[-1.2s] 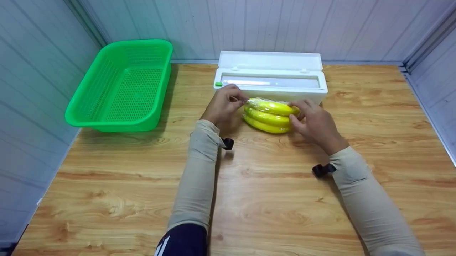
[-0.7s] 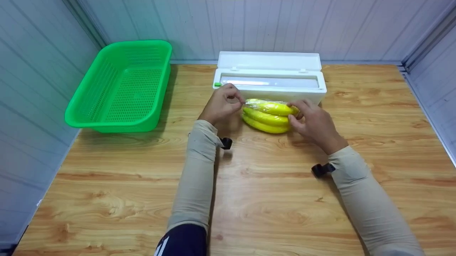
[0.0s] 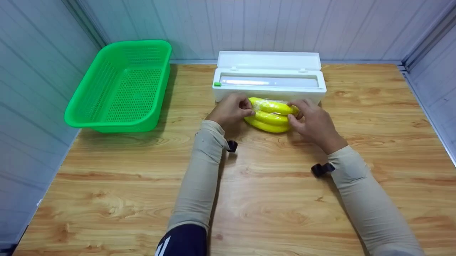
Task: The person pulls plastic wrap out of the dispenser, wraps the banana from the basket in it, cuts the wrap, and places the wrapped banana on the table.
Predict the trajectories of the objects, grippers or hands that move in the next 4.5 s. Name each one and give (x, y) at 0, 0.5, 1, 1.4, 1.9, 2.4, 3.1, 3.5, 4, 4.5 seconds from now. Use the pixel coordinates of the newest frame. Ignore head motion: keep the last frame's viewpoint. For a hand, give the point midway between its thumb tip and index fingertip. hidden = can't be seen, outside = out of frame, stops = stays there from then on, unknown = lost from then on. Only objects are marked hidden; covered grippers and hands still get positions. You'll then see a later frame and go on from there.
left hand: (250, 111) (250, 106) (249, 106) (248, 107) (247, 106) (245, 110) stops

